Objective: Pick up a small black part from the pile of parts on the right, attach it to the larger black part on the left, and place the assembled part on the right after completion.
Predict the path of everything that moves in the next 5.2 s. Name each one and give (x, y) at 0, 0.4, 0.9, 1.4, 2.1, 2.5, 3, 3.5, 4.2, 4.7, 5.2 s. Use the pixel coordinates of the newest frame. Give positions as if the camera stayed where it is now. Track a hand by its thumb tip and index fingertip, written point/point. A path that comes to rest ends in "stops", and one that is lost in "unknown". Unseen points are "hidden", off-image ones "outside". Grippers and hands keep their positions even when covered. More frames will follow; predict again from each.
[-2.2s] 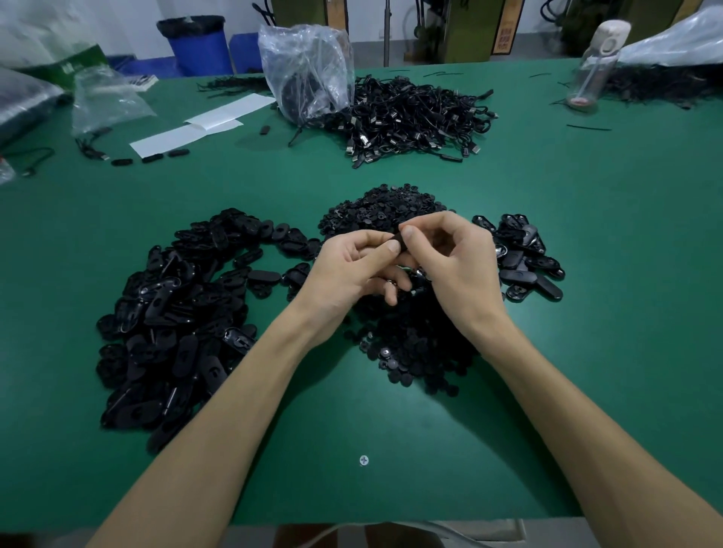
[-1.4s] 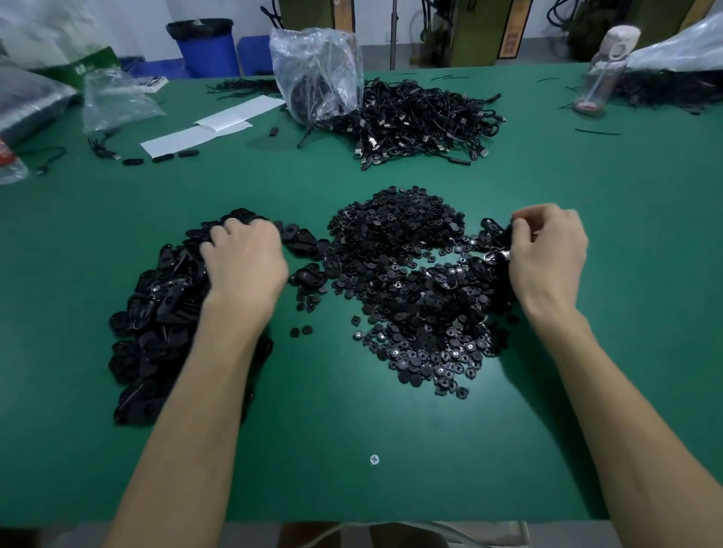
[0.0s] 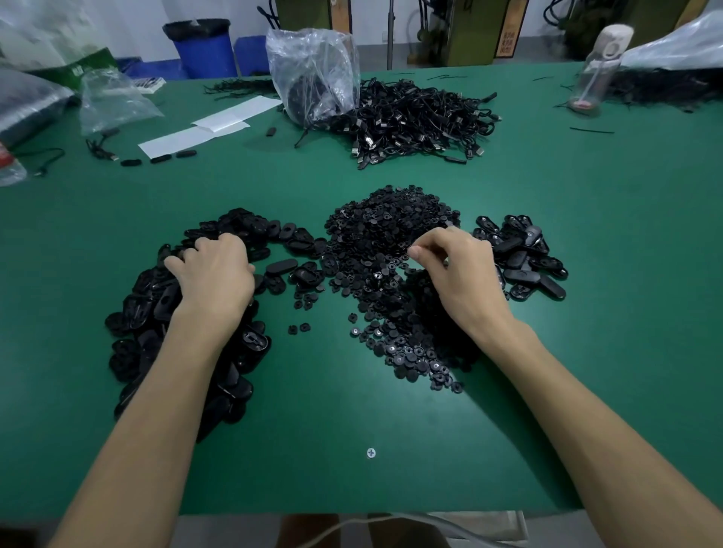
black oval plastic shell: hidden hidden (343, 229) (380, 238) (388, 228) (385, 228) (392, 239) (394, 245) (394, 246) (396, 237) (396, 243)
small black round button: (410, 253) (409, 253) (397, 247) (384, 251) (403, 235) (406, 232) (407, 236) (401, 243) (396, 244) hidden hidden
left hand: (239, 267)/(223, 269) (228, 267)/(234, 265) (339, 226)/(358, 208) (381, 241)/(391, 217) (386, 239)/(384, 222) (382, 244)/(380, 225) (388, 251)/(390, 235) (391, 257)/(393, 238) (392, 256)/(396, 241) (391, 247)/(392, 236) (394, 252)/(395, 245)
right hand: (411, 247)/(412, 252) (411, 249)/(411, 250) (405, 246)/(397, 246) (385, 258)/(382, 255) (411, 240)/(406, 239) (415, 238)/(406, 235) (412, 239)/(408, 236) (408, 245)/(404, 242) (405, 246)/(407, 248) (410, 233)/(400, 215) (405, 242)/(399, 240)

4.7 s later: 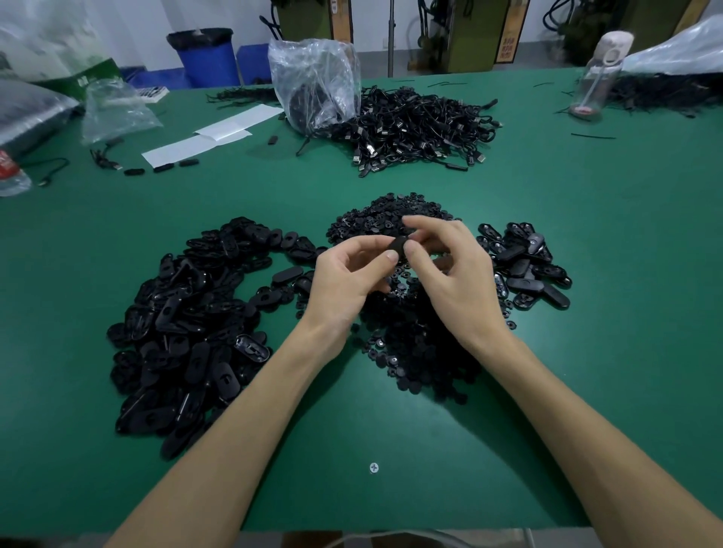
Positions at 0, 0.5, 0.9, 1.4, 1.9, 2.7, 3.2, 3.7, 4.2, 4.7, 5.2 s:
black oval plastic shell: (398, 247) (397, 253) (392, 259) (393, 262) (394, 260) (508, 237) (508, 254) stops
small black round button: hidden hidden hidden hidden hidden hidden hidden (406, 262) (406, 254) (410, 246) (408, 245)
left hand: (393, 256)/(394, 246) (395, 262)/(397, 254) (388, 272)/(396, 262) (390, 271)/(395, 252) (390, 271)/(393, 250) (273, 299)/(253, 292) (271, 286)/(263, 277) (393, 258)/(388, 254) (386, 265)/(386, 253) (378, 261)/(379, 251) (388, 255)/(389, 251)
right hand: (412, 243)/(402, 225) (407, 251)/(401, 250) (399, 261)/(402, 257) (402, 263)/(406, 261) (403, 260)/(407, 258) (524, 237)/(512, 229) (396, 276)/(402, 268) (406, 265)/(407, 262) (411, 258)/(409, 250) (417, 248)/(412, 245) (415, 244)/(405, 250)

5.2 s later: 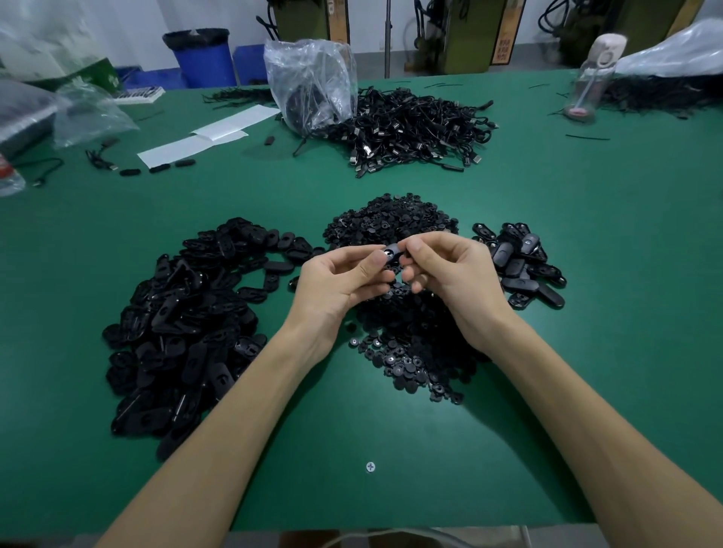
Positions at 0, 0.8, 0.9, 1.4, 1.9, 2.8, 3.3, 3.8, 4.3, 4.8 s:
small black round button: (404, 245) (402, 247) (406, 245) (405, 246) (398, 246) (391, 253) hidden hidden hidden hidden
right hand: (411, 244)/(402, 250) (408, 250)/(403, 247) (414, 248)/(407, 244) (416, 246)/(403, 244) (404, 246)/(403, 247) (400, 254)/(394, 247) (400, 254)/(400, 249) (396, 258)/(394, 256) (402, 252)/(390, 237) (402, 252)/(395, 248)

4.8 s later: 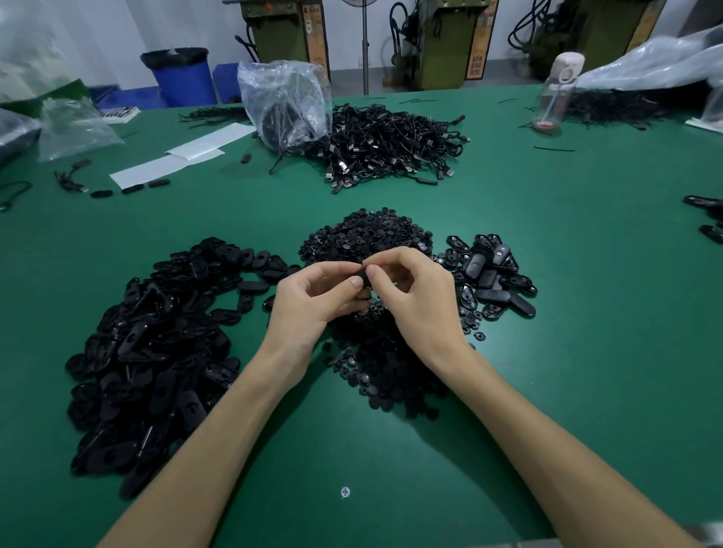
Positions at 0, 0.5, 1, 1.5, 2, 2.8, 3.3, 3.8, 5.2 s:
black oval plastic shell: (364, 276) (358, 284) (361, 281) (362, 277) (479, 249) hidden hidden hidden hidden
black oval plastic shell: hidden hidden hidden hidden hidden (368, 281) (340, 296) (336, 295) (340, 276)
left hand: (359, 283)/(359, 272) (354, 290)/(359, 279) (358, 286)/(360, 272) (354, 281)/(357, 270) (255, 256)/(262, 249) (361, 274)/(382, 268) (344, 272)/(367, 271) (336, 272)/(361, 269) (352, 279)/(358, 257)
right hand: (374, 268)/(367, 265) (366, 278)/(362, 277) (371, 273)/(368, 273) (374, 270)/(370, 267) (494, 252)/(481, 248) (389, 272)/(396, 278) (433, 262)/(422, 259) (477, 251)/(467, 243) (398, 269)/(395, 272)

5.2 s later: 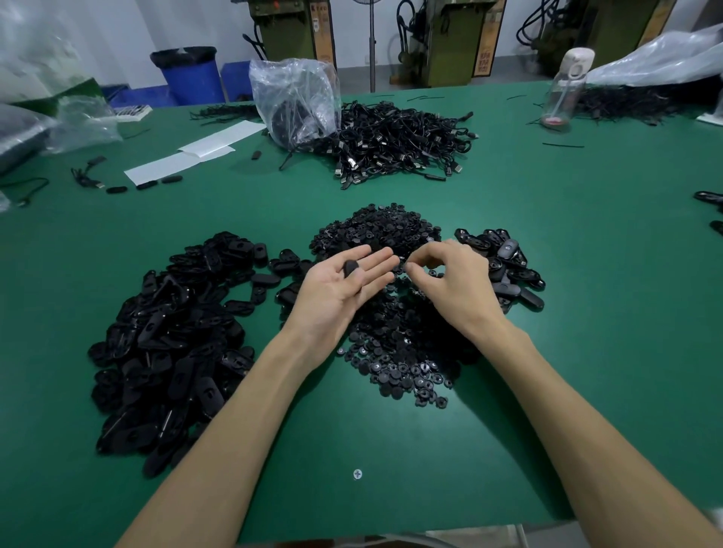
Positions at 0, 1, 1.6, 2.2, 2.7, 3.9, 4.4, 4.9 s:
black oval plastic shell: (350, 269) (358, 259) (362, 256) (367, 259) (375, 255) (383, 260) (376, 266) (385, 265)
small black round button: (404, 266) (386, 253) (380, 259) (381, 258) (383, 258) (385, 256) hidden hidden
left hand: (363, 272)/(368, 250) (355, 256)/(353, 254) (354, 250)/(355, 253) (357, 251)/(361, 262) (367, 258)/(367, 252) (382, 269)/(377, 253) (370, 265)/(368, 254) (381, 273)/(378, 260)
right hand: (408, 262)/(405, 265) (395, 256)/(386, 252) (388, 262)/(375, 255) (386, 264)/(387, 256) (385, 263)/(387, 259) (394, 259)/(391, 257) (389, 266)/(377, 260) (396, 253)/(388, 248)

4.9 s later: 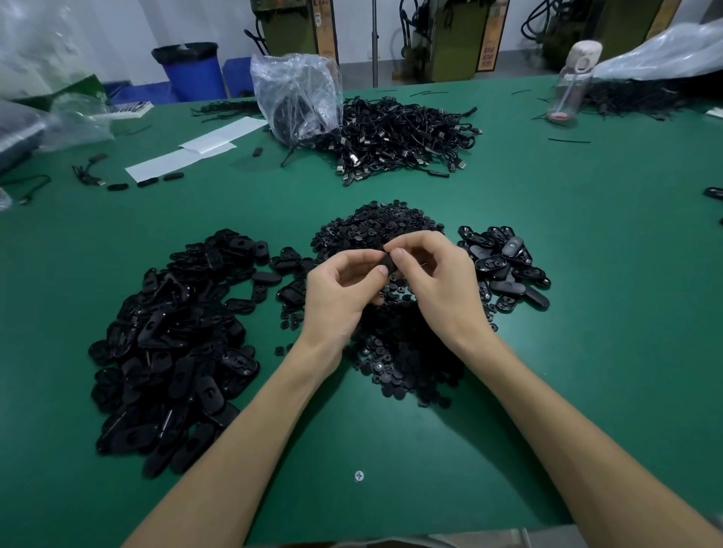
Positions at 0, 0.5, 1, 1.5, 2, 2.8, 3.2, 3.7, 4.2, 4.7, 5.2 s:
black oval plastic shell: hidden hidden hidden hidden hidden hidden hidden hidden hidden (255, 270) (374, 247)
small black round button: hidden hidden hidden hidden hidden hidden hidden hidden hidden (393, 275) (404, 260)
left hand: (383, 271)/(380, 258) (380, 268)/(379, 255) (381, 266)/(379, 256) (374, 275)/(376, 265) (379, 271)/(380, 258) (279, 270)/(265, 262) (270, 252)/(269, 253) (289, 250)/(284, 253) (288, 293)/(292, 279) (273, 272)/(276, 256) (375, 250)/(373, 237)
right hand: (399, 251)/(390, 246) (393, 254)/(389, 248) (396, 259)/(389, 255) (384, 265)/(383, 262) (392, 260)/(389, 256) (394, 270)/(404, 253) (392, 278)/(395, 268) (400, 275)/(397, 269) (401, 275)/(397, 272) (401, 274)/(398, 274) (409, 259)/(411, 262)

